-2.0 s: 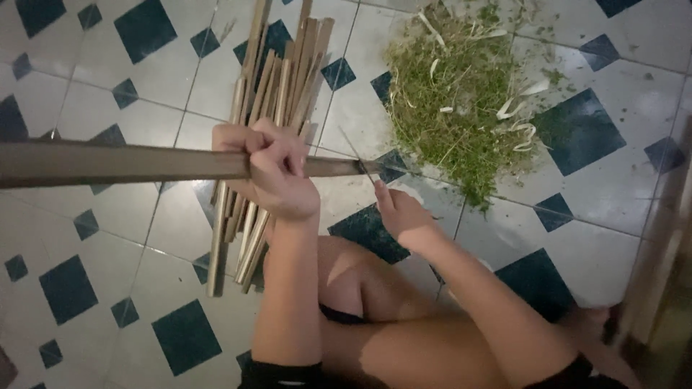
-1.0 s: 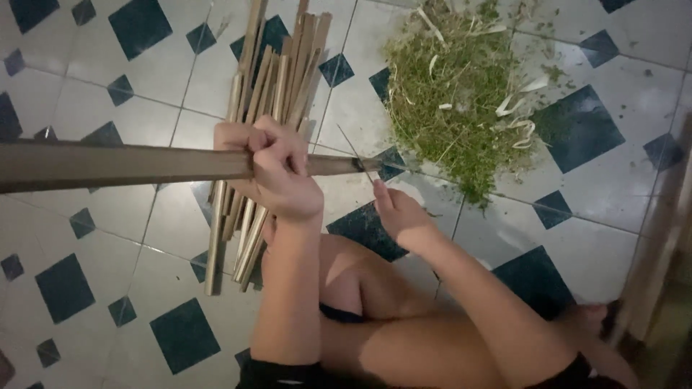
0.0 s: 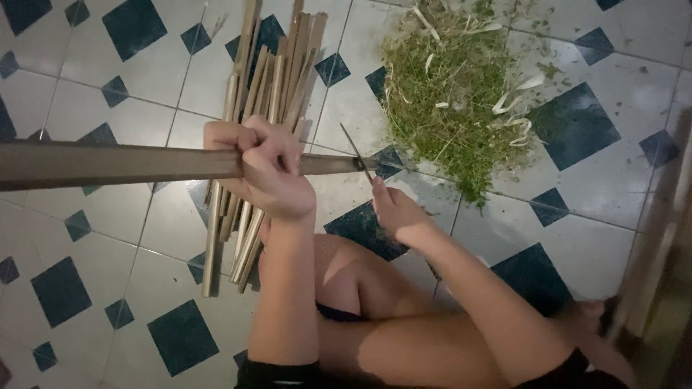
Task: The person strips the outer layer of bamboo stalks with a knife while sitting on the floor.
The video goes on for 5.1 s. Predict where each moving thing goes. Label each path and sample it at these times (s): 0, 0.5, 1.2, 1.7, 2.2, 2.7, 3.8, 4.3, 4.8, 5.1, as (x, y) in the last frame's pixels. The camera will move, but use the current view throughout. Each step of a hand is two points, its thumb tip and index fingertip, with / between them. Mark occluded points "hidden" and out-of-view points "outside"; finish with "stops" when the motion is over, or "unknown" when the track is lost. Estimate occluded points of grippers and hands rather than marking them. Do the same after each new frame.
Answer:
long split bamboo strip: (195, 164) (194, 163) (201, 159) (199, 156) (205, 135) (215, 143) (223, 141) (228, 144) (225, 144) (217, 142)
black-handled knife: (365, 170) (357, 177) (352, 179) (365, 173) (370, 174) (370, 175) (376, 170) (372, 179) (370, 179) (376, 178)
left hand: (270, 133)/(249, 155) (268, 132)/(251, 154) (276, 131)/(254, 155) (277, 131)/(255, 152) (292, 141)/(267, 152) (300, 155)/(276, 157) (314, 155)/(291, 151) (314, 157)/(290, 152) (303, 155)/(282, 148) (287, 149)/(269, 143)
right hand: (375, 178)/(376, 200) (348, 205)/(365, 216) (352, 205)/(362, 223) (363, 197)/(375, 219) (380, 186)/(396, 213) (388, 178)/(407, 207) (387, 178)/(403, 207) (384, 179)/(399, 210) (387, 178)/(403, 210) (396, 185)/(403, 202)

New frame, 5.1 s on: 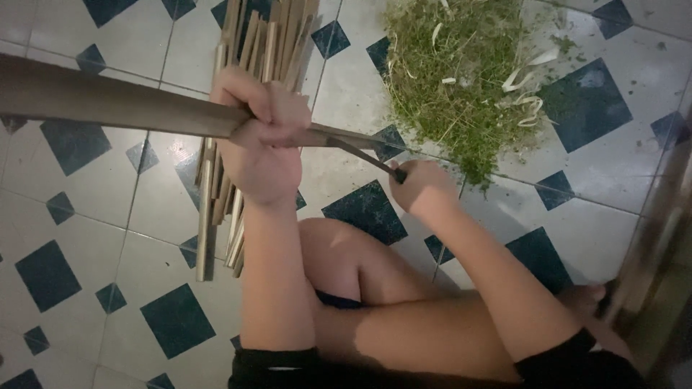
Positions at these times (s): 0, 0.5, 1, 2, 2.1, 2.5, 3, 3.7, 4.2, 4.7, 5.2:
long split bamboo strip: (200, 117) (170, 117) (176, 120) (172, 125) (172, 125) (180, 129) (187, 131) (196, 131) (220, 136) (224, 155) (204, 140)
black-handled knife: (373, 161) (392, 161) (406, 165) (418, 162) (420, 156) (404, 146) (363, 155) (372, 151) (377, 146) (368, 139) (385, 140)
left hand: (279, 126)/(259, 118) (243, 114)/(224, 114) (246, 117)/(218, 119) (235, 104)/(219, 120) (236, 105)/(218, 118) (246, 107)/(225, 120) (249, 105)/(233, 111) (220, 101)/(251, 120) (292, 109)/(281, 148) (299, 127)/(287, 167) (251, 92)/(254, 133)
right hand: (394, 169)/(400, 187) (414, 182)/(422, 184) (436, 176)/(439, 194) (448, 173)/(458, 198) (443, 167)/(460, 194) (418, 168)/(429, 173) (384, 170)/(374, 199) (383, 157)/(380, 177) (388, 153)/(387, 174) (381, 152)/(384, 188) (390, 151)/(398, 186)

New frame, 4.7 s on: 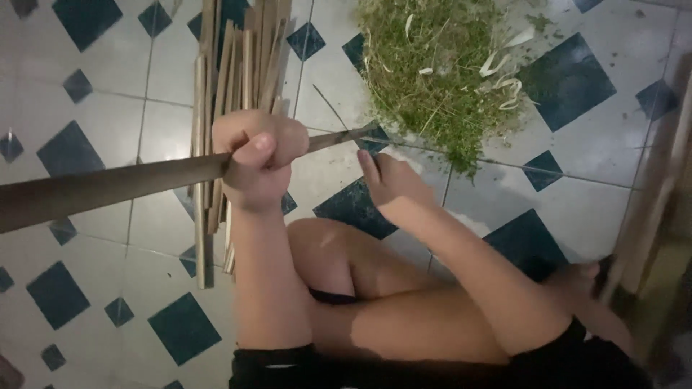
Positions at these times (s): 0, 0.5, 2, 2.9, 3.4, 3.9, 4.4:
long split bamboo strip: (195, 171) (175, 157) (189, 135) (192, 141) (192, 136) (201, 146) (203, 141)
black-handled knife: (353, 137) (370, 137) (349, 140) (347, 137) (363, 136) (356, 131) (374, 134)
left hand: (268, 136)/(262, 176) (218, 105)/(227, 145) (239, 108)/(229, 114) (248, 119)/(243, 121) (229, 123)/(228, 115) (256, 126)/(251, 125) (245, 126)/(243, 124)
right hand: (366, 150)/(374, 184) (376, 147)/(388, 181) (360, 158)/(367, 182) (366, 163)/(364, 186) (374, 156)/(374, 171) (374, 151)/(380, 185) (382, 152)/(390, 186)

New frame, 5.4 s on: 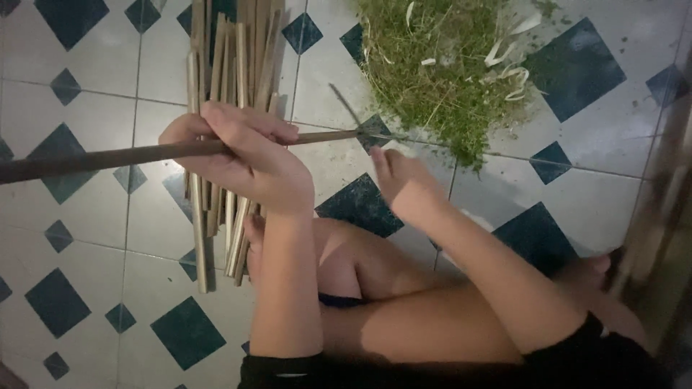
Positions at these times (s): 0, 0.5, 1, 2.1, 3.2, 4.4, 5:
long split bamboo strip: (184, 149) (174, 159) (172, 162) (229, 169) (207, 174) (217, 176) (217, 175)
black-handled knife: (365, 136) (343, 139) (345, 138) (360, 132) (366, 134) (341, 151) (356, 142)
left hand: (210, 120)/(213, 118) (200, 137)/(224, 134) (188, 143)/(233, 140) (299, 127)/(313, 176) (234, 122)/(267, 160) (220, 142)/(241, 143) (212, 145)/(236, 145)
right hand: (376, 154)/(384, 174) (363, 159)/(365, 186) (363, 153)/(376, 188) (386, 134)/(384, 179) (387, 134)/(389, 182) (363, 155)/(365, 196) (375, 151)/(376, 186)

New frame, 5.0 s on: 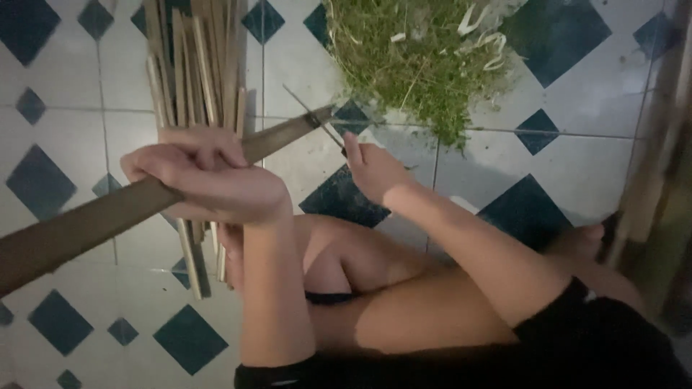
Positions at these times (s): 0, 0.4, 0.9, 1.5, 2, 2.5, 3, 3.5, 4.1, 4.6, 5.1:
long split bamboo strip: (157, 194) (157, 190) (157, 185) (172, 186) (164, 188) (163, 189) (143, 178) (139, 167) (132, 165) (131, 156) (131, 162)
black-handled knife: (329, 132) (320, 136) (326, 132) (317, 139) (334, 136) (316, 141) (335, 135) (316, 154) (327, 154) (320, 151) (322, 148)
left hand: (140, 164)/(177, 158) (144, 163)/(177, 152) (154, 158)/(184, 148) (166, 155)/(189, 147) (156, 155)/(181, 147) (149, 155)/(180, 151) (153, 134)/(182, 149) (160, 127)/(177, 148) (168, 131)/(183, 159) (159, 121)/(181, 147) (168, 127)/(187, 148)
right hand: (349, 140)/(356, 175) (340, 142)/(342, 178) (341, 143)/(342, 169) (336, 157)/(340, 182) (343, 149)/(355, 182) (342, 165)/(339, 175) (344, 143)/(352, 165) (338, 150)/(341, 194) (344, 150)/(361, 191) (350, 149)/(365, 188) (357, 139)/(376, 181)

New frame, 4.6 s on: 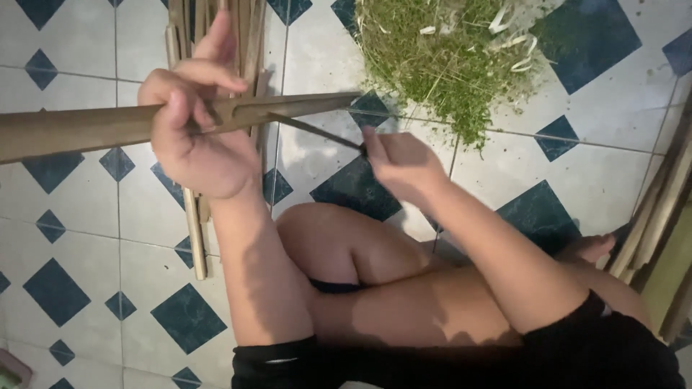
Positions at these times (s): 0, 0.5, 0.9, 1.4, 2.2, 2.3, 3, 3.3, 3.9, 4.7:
long split bamboo strip: (144, 124) (143, 131) (143, 131) (150, 139) (161, 130) (159, 133) (191, 143) (211, 154) (203, 164) (188, 180)
black-handled knife: (333, 137) (335, 134) (348, 129) (358, 114) (330, 144) (347, 130) (349, 116) (339, 115) (327, 135) (339, 115)
left hand: (175, 90)/(195, 120) (183, 97)/(201, 121) (174, 96)/(194, 121) (172, 95)/(199, 106) (169, 93)/(129, 37) (168, 95)/(127, 41) (216, 96)/(150, 56) (233, 103)/(183, 60) (231, 119)/(231, 108) (208, 132)/(212, 123)
right hand: (363, 136)/(376, 178) (372, 127)/(388, 171) (386, 120)/(405, 166) (391, 122)/(406, 154) (362, 134)/(379, 183) (373, 126)/(384, 171) (368, 116)/(362, 168) (357, 121)/(354, 161) (342, 145)/(347, 181) (350, 136)/(357, 171)

